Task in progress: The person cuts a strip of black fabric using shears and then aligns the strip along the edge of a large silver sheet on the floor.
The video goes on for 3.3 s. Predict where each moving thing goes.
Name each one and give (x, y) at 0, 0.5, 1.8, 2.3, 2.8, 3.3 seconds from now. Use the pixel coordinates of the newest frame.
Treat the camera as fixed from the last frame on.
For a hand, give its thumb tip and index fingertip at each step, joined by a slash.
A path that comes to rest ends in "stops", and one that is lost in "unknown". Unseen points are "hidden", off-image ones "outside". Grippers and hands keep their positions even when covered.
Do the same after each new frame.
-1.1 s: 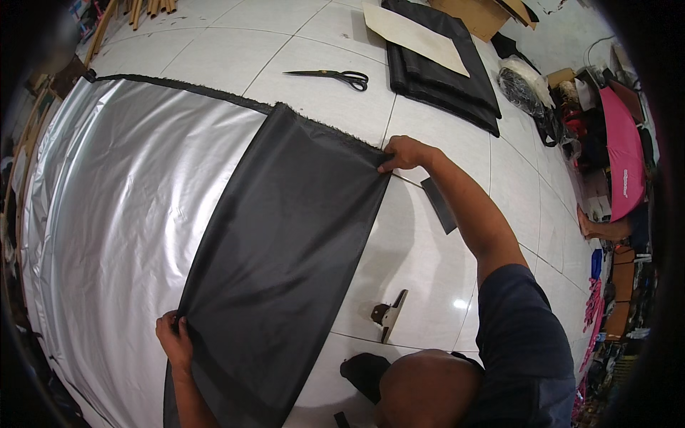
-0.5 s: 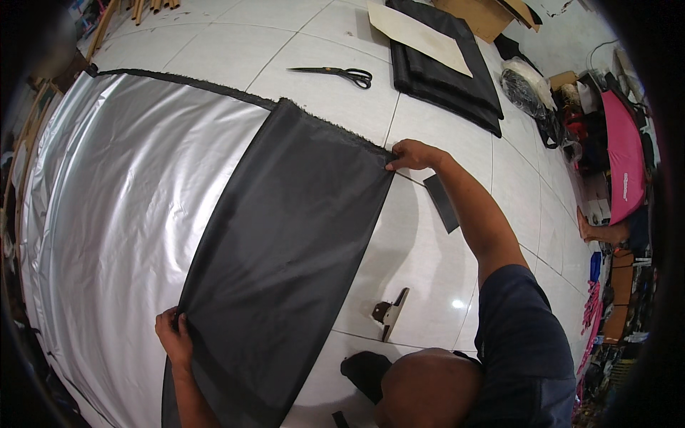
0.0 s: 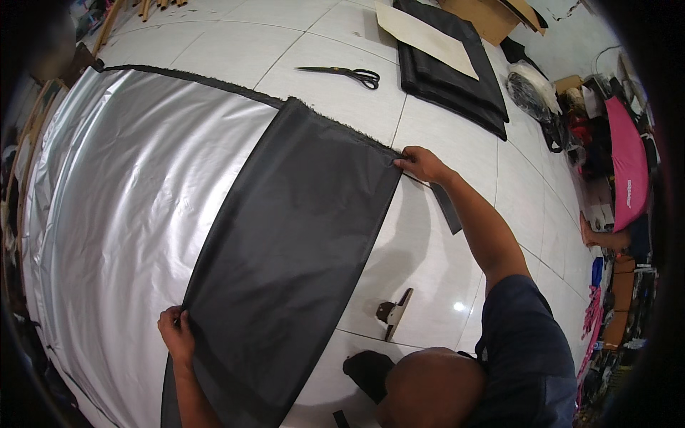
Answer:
large black and silver fabric sheet: (227, 246) (224, 250) (222, 284) (202, 313) (190, 347) (212, 399)
large metal bulldog clip: (395, 314) (395, 314) (350, 292) (355, 281) (389, 241) (368, 169)
left hand: (184, 314)/(180, 309) (187, 315)/(183, 310) (187, 312)/(179, 303) outside outside outside
right hand: (397, 163)/(406, 163) (400, 163)/(413, 159) (366, 297)/(365, 302) (364, 244)/(376, 246) (387, 205)/(385, 206) (361, 128)/(373, 105)

